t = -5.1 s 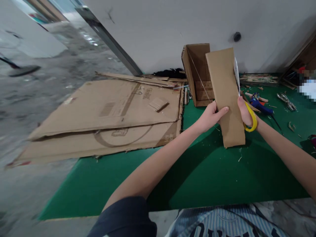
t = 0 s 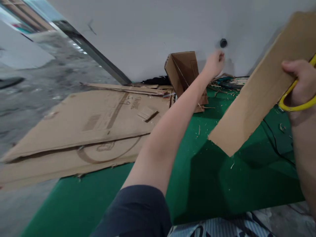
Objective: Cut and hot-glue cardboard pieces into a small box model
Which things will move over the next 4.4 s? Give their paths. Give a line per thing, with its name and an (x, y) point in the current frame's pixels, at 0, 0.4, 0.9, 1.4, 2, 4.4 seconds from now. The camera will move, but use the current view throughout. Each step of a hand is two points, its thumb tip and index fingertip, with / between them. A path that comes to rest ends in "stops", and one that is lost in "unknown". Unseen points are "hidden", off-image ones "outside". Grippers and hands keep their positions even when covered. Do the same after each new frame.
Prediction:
long cardboard strip: (262, 89) (219, 98) (141, 48) (138, 54) (158, 80) (163, 85)
scissors with red and yellow handles: (301, 89) (247, 85) (228, 98) (216, 108) (214, 110) hidden
left hand: (225, 60)/(227, 59) (215, 100)/(213, 94) (156, 64)/(143, 59) (148, 67)/(138, 67) (165, 90)/(158, 90) (177, 91)/(168, 93)
right hand: (281, 61)/(280, 69) (230, 87)/(231, 96) (216, 102)/(220, 110) (211, 113)/(212, 117) (207, 117)/(209, 122) unknown

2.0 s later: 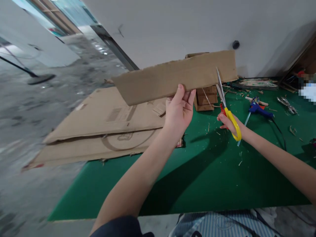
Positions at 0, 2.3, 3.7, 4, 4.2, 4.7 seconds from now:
long cardboard strip: (178, 77) (183, 82) (184, 89) (186, 92) (172, 92) (159, 78)
scissors with red and yellow handles: (225, 108) hidden (226, 105) (225, 107) (221, 112) (219, 112)
left hand: (182, 87)/(177, 86) (193, 88)/(186, 89) (196, 94)/(191, 97) (195, 96)/(190, 98) (191, 95)/(186, 96) (174, 84)/(175, 86)

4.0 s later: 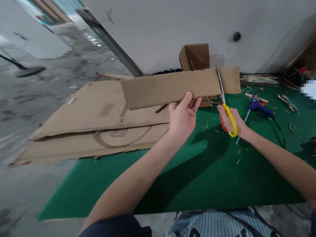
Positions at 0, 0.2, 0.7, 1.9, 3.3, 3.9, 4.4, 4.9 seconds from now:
long cardboard strip: (182, 86) (167, 86) (152, 69) (178, 75) (187, 80) (191, 83) (183, 91) (195, 96)
scissors with red and yellow handles: (224, 103) (220, 109) (217, 109) (217, 109) (222, 108) (222, 105) (224, 106) hidden
left hand: (192, 91)/(186, 93) (188, 89)/(182, 90) (169, 77)/(169, 80) (182, 81)/(183, 86) (195, 90)/(195, 92) (199, 92)/(199, 95) (201, 94)/(199, 96) (207, 100)/(205, 100)
right hand: (216, 105)/(224, 122) (211, 108)/(221, 124) (210, 117)/(211, 123) (208, 116)/(213, 122) (214, 112)/(218, 120) (216, 109)/(218, 121) (217, 107)/(226, 121) unknown

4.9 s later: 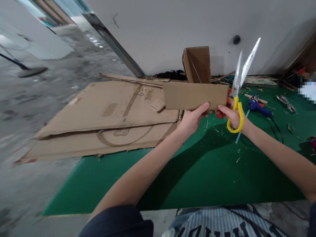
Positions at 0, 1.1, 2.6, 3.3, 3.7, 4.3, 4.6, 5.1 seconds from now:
long cardboard strip: (196, 96) (189, 76) (194, 74) (200, 79) (199, 81) (196, 87) (197, 94) (209, 98)
scissors with red and yellow handles: hidden (219, 108) (219, 108) (221, 107) (220, 106) (222, 107) (218, 110) (236, 93)
left hand: (207, 101)/(205, 100) (189, 84)/(187, 88) (196, 83)/(193, 87) (203, 88)/(199, 91) (199, 89)/(199, 93) (204, 92)/(203, 96) (206, 95)/(203, 98) (214, 103)/(211, 107)

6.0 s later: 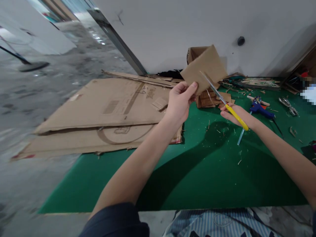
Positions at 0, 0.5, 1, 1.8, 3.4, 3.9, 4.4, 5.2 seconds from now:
long cardboard strip: (204, 70) (202, 68) (205, 71) (210, 81) hidden hidden (177, 105) (177, 105)
scissors with red and yellow handles: (225, 103) (225, 105) (225, 106) (226, 108) (236, 97) hidden hidden (231, 127)
small cardboard rectangle: (230, 103) (230, 103) (230, 103) (230, 103) (230, 103) (230, 103) (232, 103) (237, 103)
left hand: (198, 82)/(191, 89) (200, 83)/(191, 92) (203, 85)/(194, 95) (209, 93)/(204, 100) unknown
right hand: (217, 113)/(223, 113) (217, 112)/(223, 116) (217, 112)/(226, 117) (218, 112)/(231, 119) (227, 101)/(238, 112) unknown

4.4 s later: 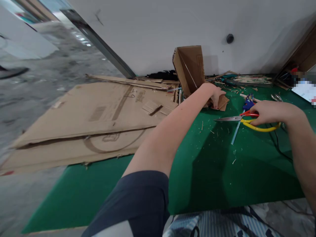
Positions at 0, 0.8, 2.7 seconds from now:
scissors with red and yellow handles: hidden (223, 128) (201, 126)
small cardboard rectangle: (223, 103) (228, 102) (198, 104)
left hand: (214, 111)/(226, 93) (218, 109)/(233, 94) (192, 97)/(199, 87)

